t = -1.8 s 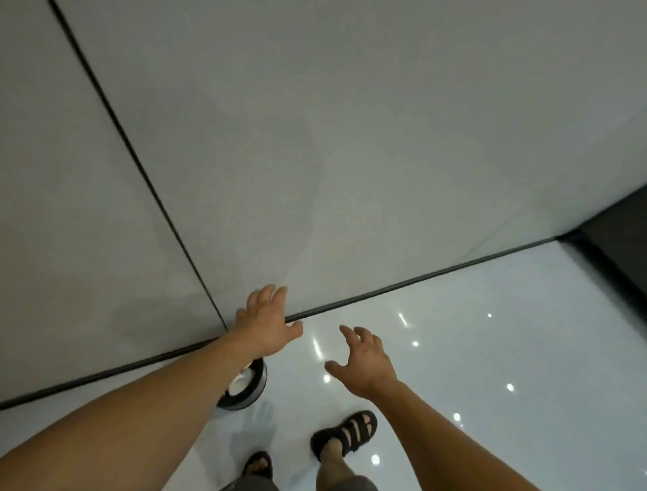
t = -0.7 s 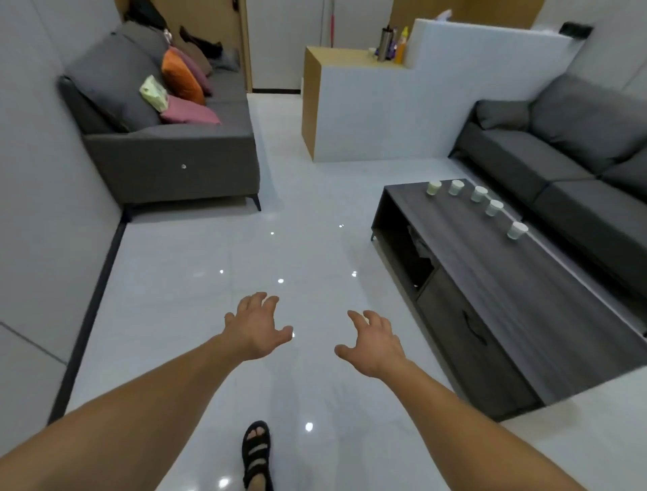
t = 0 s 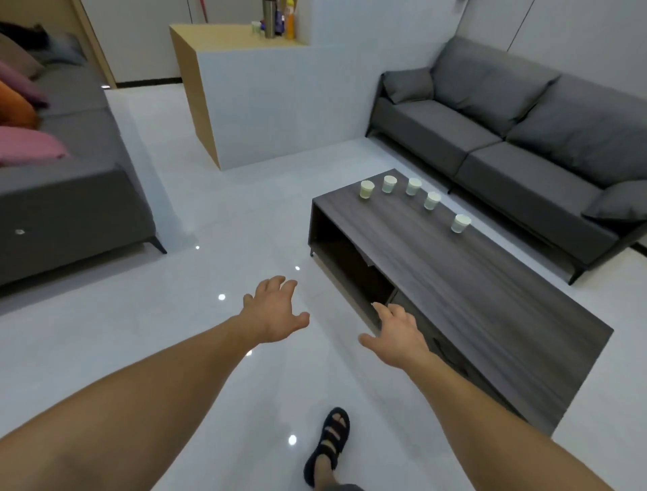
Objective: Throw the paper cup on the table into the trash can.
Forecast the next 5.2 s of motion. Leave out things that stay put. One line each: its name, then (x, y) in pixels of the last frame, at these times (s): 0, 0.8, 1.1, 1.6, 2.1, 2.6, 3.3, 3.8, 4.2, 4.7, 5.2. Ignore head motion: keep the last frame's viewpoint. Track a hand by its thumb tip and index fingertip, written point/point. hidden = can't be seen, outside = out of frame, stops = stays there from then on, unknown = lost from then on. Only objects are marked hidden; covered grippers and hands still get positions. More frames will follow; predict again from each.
white paper cup with green print: (366, 189) (366, 189) (366, 189) (366, 189) (359, 187) (358, 171) (337, 162) (273, 156) (210, 223) (138, 415) outside
white paper cup: (389, 184) (389, 184) (389, 184) (389, 184) (389, 184) (389, 184) (354, 178) (297, 156) (232, 199) (140, 337) outside
left hand: (306, 312)/(292, 278) (331, 173)/(323, 160) (332, 153)/(326, 143) (348, 152)/(340, 146) (350, 173)/(342, 167) (363, 173)/(356, 166) (342, 166)/(333, 156) (283, 161)/(261, 151) (226, 227)/(185, 226) (162, 395)/(101, 458) outside
right hand: (359, 334)/(377, 300) (363, 195)/(375, 183) (364, 177)/(376, 170) (367, 170)/(372, 162) (358, 184)/(362, 182) (368, 167)/(372, 171) (354, 177)/(353, 172) (299, 159)/(289, 149) (238, 204)/(211, 193) (156, 335)/(104, 353) outside

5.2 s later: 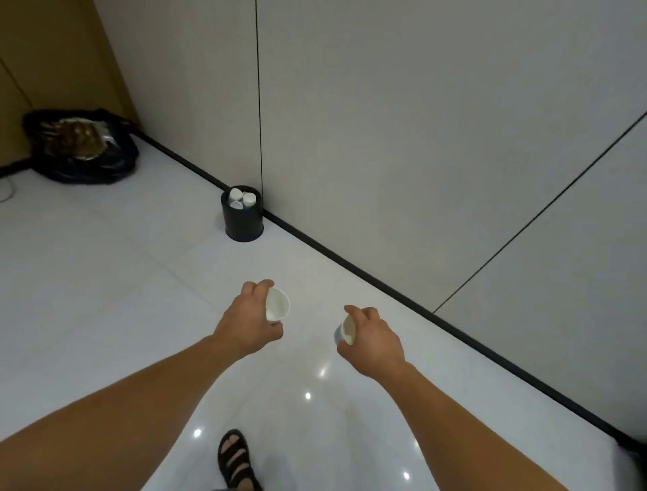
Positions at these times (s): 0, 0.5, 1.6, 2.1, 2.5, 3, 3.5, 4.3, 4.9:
white paper cup with green print: (276, 305) (219, 205) (203, 109) (226, 139) (242, 181) (236, 181) (236, 181) (236, 181) hidden
white paper cup: (346, 330) (279, 229) (233, 132) (245, 160) (246, 194) (248, 198) (248, 198) hidden hidden
left hand: (281, 323)/(269, 280) (227, 221)/(213, 193) (208, 124)/(206, 111) (229, 152)/(229, 141) (241, 192)/(246, 182) (235, 199)/(240, 192) (232, 189)/(235, 178) (241, 131)/(252, 125) (276, 186)/(307, 180)
right hand: (340, 340)/(346, 303) (272, 233)/(277, 211) (226, 132)/(235, 122) (239, 157)/(249, 152) (241, 192)/(253, 187) (242, 200)/(253, 191) (240, 191)/(255, 184) (236, 140)/(261, 143) (248, 213)/(275, 234)

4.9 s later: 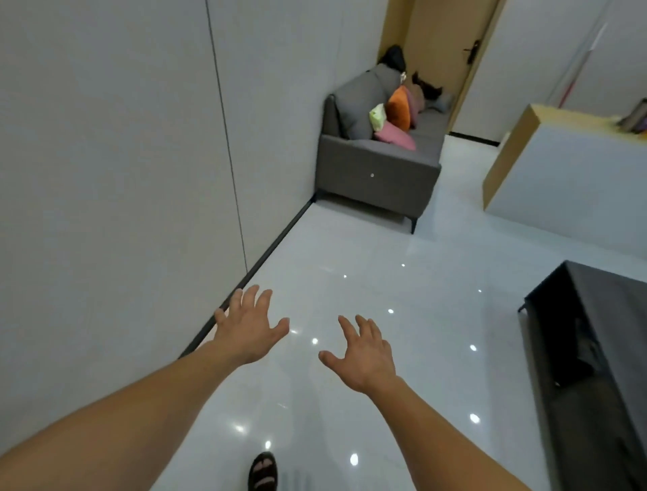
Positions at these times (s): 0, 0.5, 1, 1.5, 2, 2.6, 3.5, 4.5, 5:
left hand: (286, 316)/(266, 286) (401, 256)/(390, 235) (521, 246)/(510, 228) (577, 242)/(569, 229) outside outside outside outside outside
right hand: (322, 349)/(343, 313) (424, 296)/(451, 281) (533, 284)/(560, 280) (594, 277)/(621, 280) outside outside outside outside outside

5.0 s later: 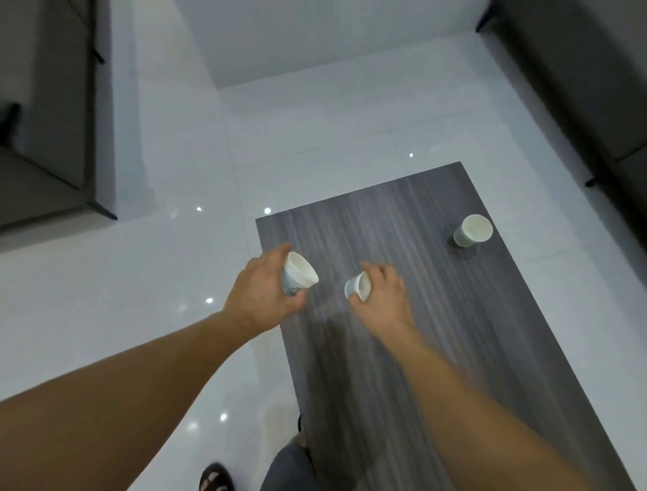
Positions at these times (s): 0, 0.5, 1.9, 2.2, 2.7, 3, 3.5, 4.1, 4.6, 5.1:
white paper cup: (358, 288) (47, 466) hidden hidden hidden hidden hidden hidden outside outside
white paper cup: (298, 273) outside hidden hidden hidden hidden hidden hidden outside outside
left hand: (307, 292)/(291, 245) outside unknown
right hand: (353, 294)/(362, 262) outside/(18, 425) unknown

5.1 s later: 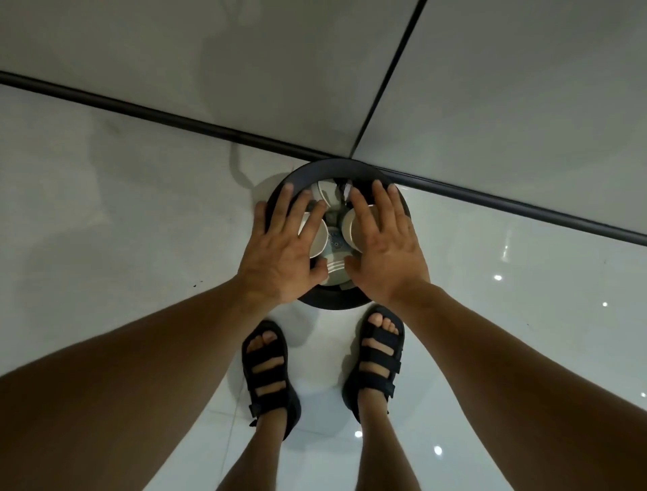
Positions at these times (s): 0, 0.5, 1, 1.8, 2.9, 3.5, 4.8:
left hand: (326, 261)/(317, 201) (380, 264)/(355, 133) unknown
right hand: (349, 254)/(358, 188) (431, 310)/(522, 192) unknown

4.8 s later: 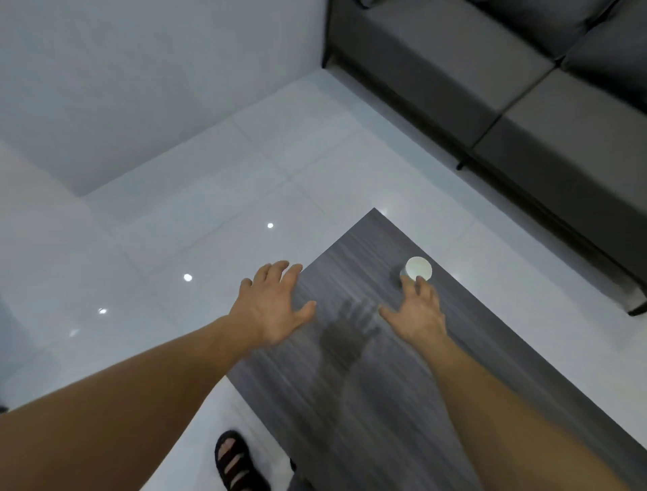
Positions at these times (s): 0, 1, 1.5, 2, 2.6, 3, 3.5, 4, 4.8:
white paper cup: (417, 270) (199, 358) outside hidden hidden hidden hidden hidden hidden
left hand: (314, 298)/(298, 259) (203, 375)/(176, 331) unknown
right hand: (382, 303)/(405, 273) (172, 375)/(178, 332) outside unknown

